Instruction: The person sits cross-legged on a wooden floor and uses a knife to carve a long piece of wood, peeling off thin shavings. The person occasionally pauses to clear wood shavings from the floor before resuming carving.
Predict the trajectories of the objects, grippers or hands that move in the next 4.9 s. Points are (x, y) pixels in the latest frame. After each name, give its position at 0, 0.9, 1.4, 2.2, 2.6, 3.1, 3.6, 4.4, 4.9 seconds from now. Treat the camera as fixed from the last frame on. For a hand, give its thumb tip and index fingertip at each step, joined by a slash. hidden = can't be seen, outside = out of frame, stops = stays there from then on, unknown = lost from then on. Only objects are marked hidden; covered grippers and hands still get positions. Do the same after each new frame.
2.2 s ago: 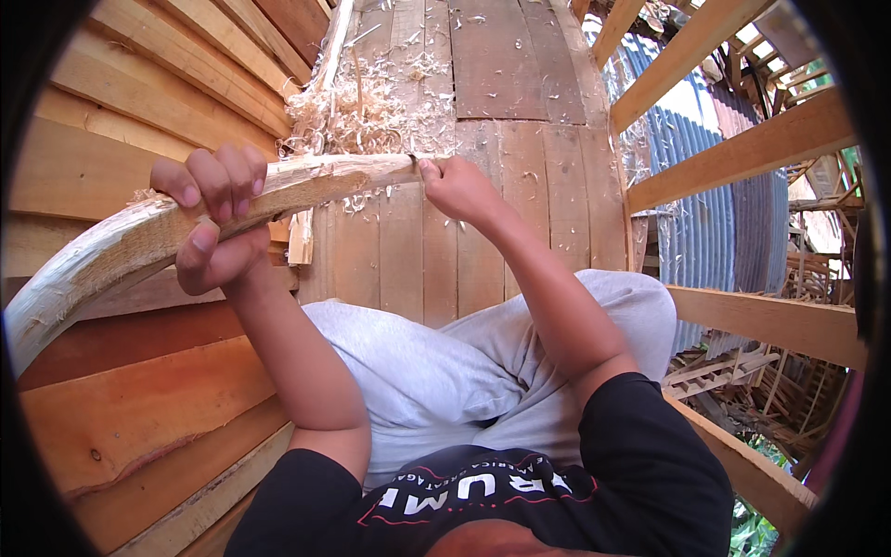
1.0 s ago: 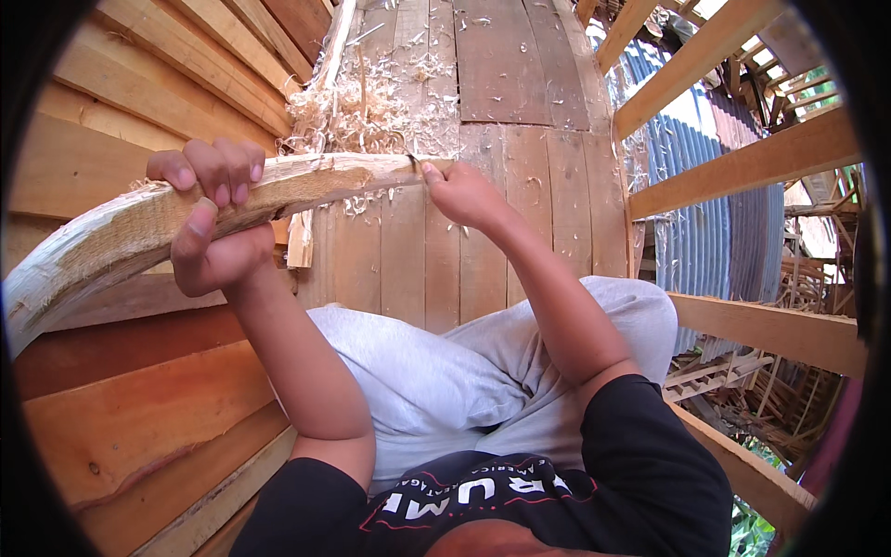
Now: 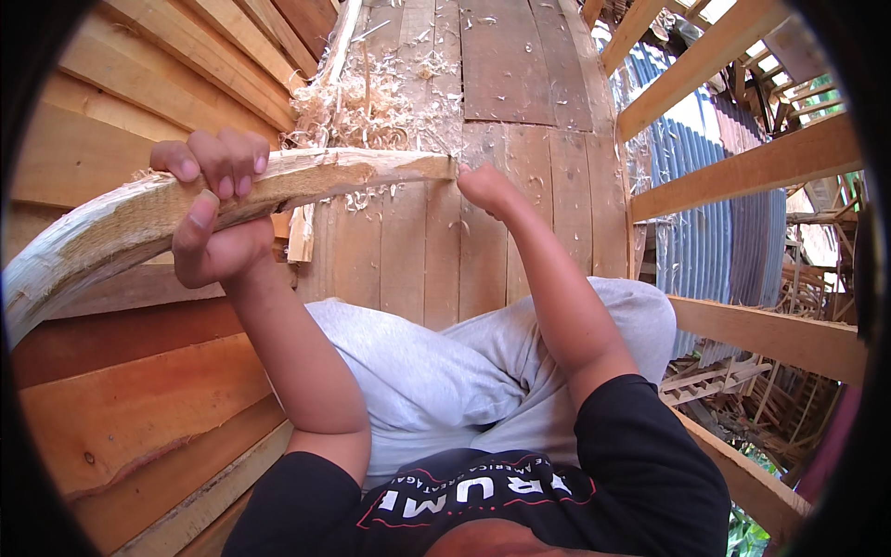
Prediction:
carving knife: (454, 162) (463, 156) (464, 159) (454, 158) (442, 155) (439, 156) (438, 151) (429, 159) (430, 152)
left hand: (200, 217)/(186, 172) (198, 221)/(186, 177) (199, 225)/(186, 179) (213, 233)/(192, 179) (212, 239)/(192, 184) (212, 231)/(193, 179) (207, 234)/(189, 182) (198, 234)/(178, 184) (189, 237)/(170, 196)
right hand: (463, 170)/(476, 186) (472, 163)/(479, 170) (471, 175)/(469, 182) (457, 155)/(465, 185) (448, 155)/(457, 185) (445, 157)/(462, 183) (446, 153)/(455, 188) (439, 162)/(456, 189) (440, 158)/(454, 189)

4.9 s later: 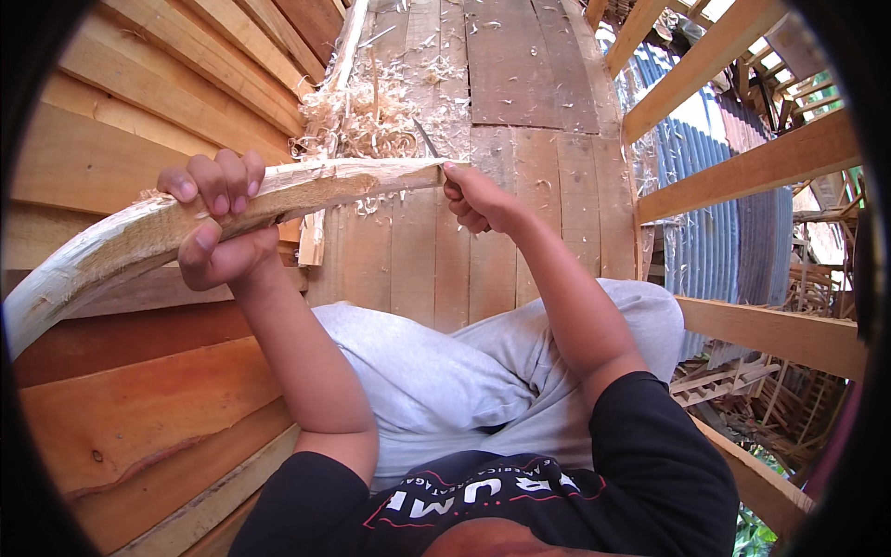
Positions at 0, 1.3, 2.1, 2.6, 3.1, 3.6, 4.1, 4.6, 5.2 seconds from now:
long pale wooden pole: (278, 191) (294, 185) (274, 177) (291, 168) (297, 171) (304, 178) (295, 185) (288, 181) (278, 179)
carving knife: (437, 157) (450, 160) (421, 168) (441, 160) (442, 160) (432, 162) (414, 164) (422, 162) (435, 162)
left hand: (204, 238)/(184, 198) (229, 226)/(204, 187) (241, 127)/(218, 132) (256, 112)/(226, 126) (266, 120)/(225, 124) (273, 122)/(229, 132) (258, 129)/(224, 130) (252, 132)/(218, 137) (223, 129)/(207, 138)
right hand: (447, 163)/(461, 193) (459, 157)/(467, 182) (447, 160)/(444, 194) (466, 161)/(463, 187) (463, 165)/(460, 190) (456, 162)/(453, 188) (450, 163)/(451, 185) (451, 168)/(456, 185) (461, 161)/(458, 184)

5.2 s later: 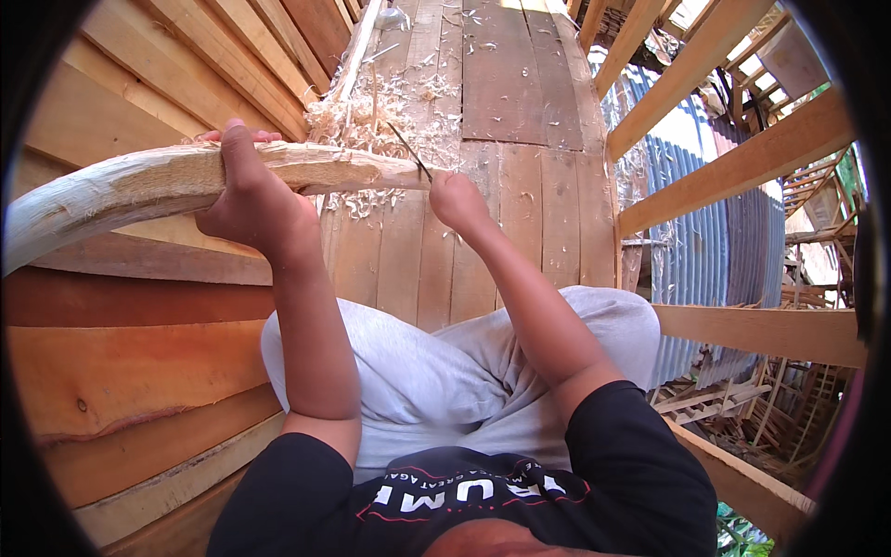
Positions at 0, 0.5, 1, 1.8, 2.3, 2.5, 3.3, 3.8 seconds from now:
long pale wooden pole: (281, 167) (335, 165) (288, 171) (279, 158) (309, 166) (273, 159) (262, 183) (257, 161)
carving knife: (423, 170) (445, 170) (404, 172) (417, 170) (405, 169) (428, 168) (456, 173) (460, 189)
left hand: (241, 120)/(225, 127) (295, 110)/(275, 121) (247, 122)/(229, 131) (249, 110)/(230, 118) (285, 115)/(256, 121) (241, 112)/(225, 121) (348, 173)/(302, 166) (351, 188)/(314, 180)
right hand: (447, 170)/(444, 192) (459, 171)/(461, 193) (431, 172)/(431, 197) (436, 170)/(438, 195) (433, 164)/(438, 188) (449, 168)/(449, 188) (469, 174)/(474, 208) (471, 183)/(485, 218)

